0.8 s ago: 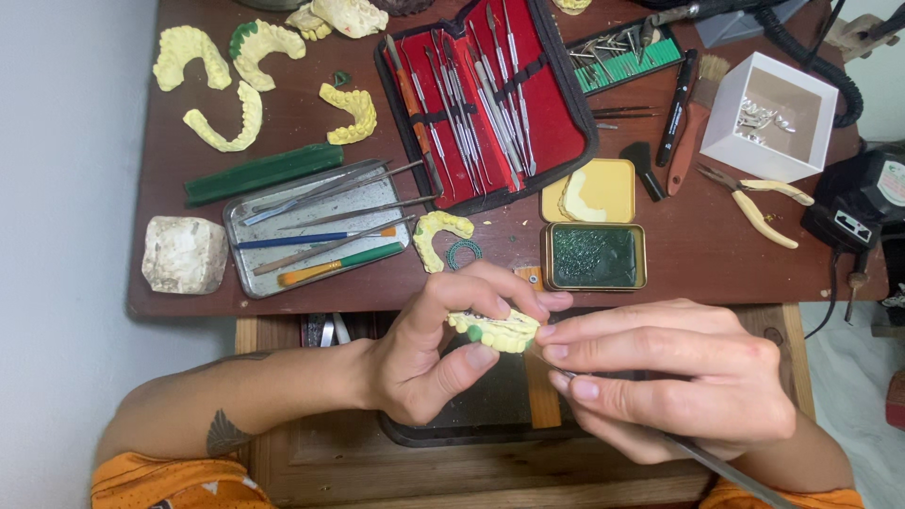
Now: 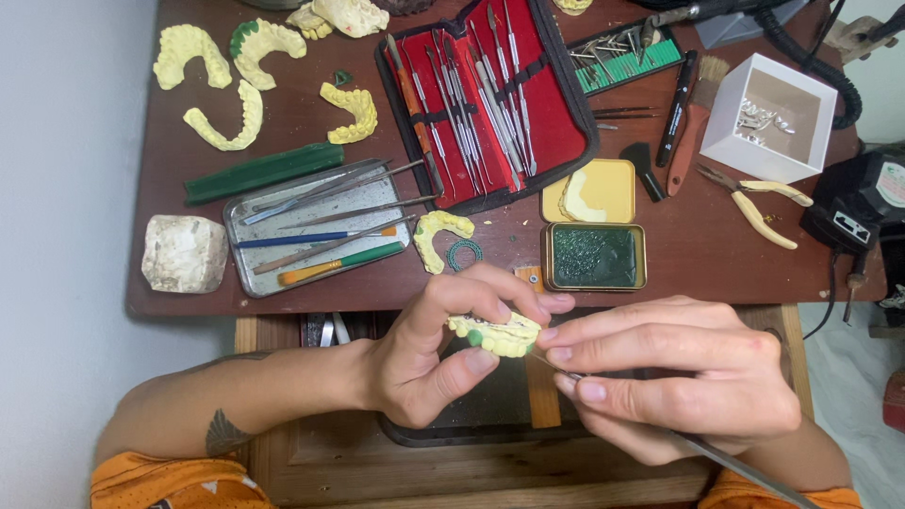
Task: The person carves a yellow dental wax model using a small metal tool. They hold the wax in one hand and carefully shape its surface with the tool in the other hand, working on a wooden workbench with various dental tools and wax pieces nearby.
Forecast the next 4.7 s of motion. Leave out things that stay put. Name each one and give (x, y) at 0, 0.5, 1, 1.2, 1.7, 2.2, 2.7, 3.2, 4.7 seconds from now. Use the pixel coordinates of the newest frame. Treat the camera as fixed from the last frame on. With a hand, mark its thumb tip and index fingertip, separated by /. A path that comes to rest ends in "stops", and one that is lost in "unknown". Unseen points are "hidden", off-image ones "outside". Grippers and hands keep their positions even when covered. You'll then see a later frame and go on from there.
yellow dental model with green wax: (496, 334) (496, 335) (497, 336) (497, 336) (485, 337) (508, 328) (508, 336) (520, 345) (525, 352)
thin metal carving tool: (682, 437) (680, 431) (677, 430) (676, 429) (687, 397) (670, 411) (677, 436) (692, 423) (683, 469)
left hand: (479, 357)/(502, 323) (482, 357)/(503, 323) (482, 357)/(503, 327) (484, 362)/(501, 327) (478, 378)/(464, 340) (520, 378)/(480, 295) (525, 367)/(506, 321) (528, 393)/(525, 315) (527, 413)/(535, 317)
right hand: (559, 388)/(585, 395) (559, 386)/(585, 386) (562, 384)/(587, 387) (562, 383)/(587, 387) (566, 372)/(592, 371) (557, 389)/(585, 389) (552, 405)/(579, 402) (573, 407)/(591, 403) (563, 417)/(585, 411)

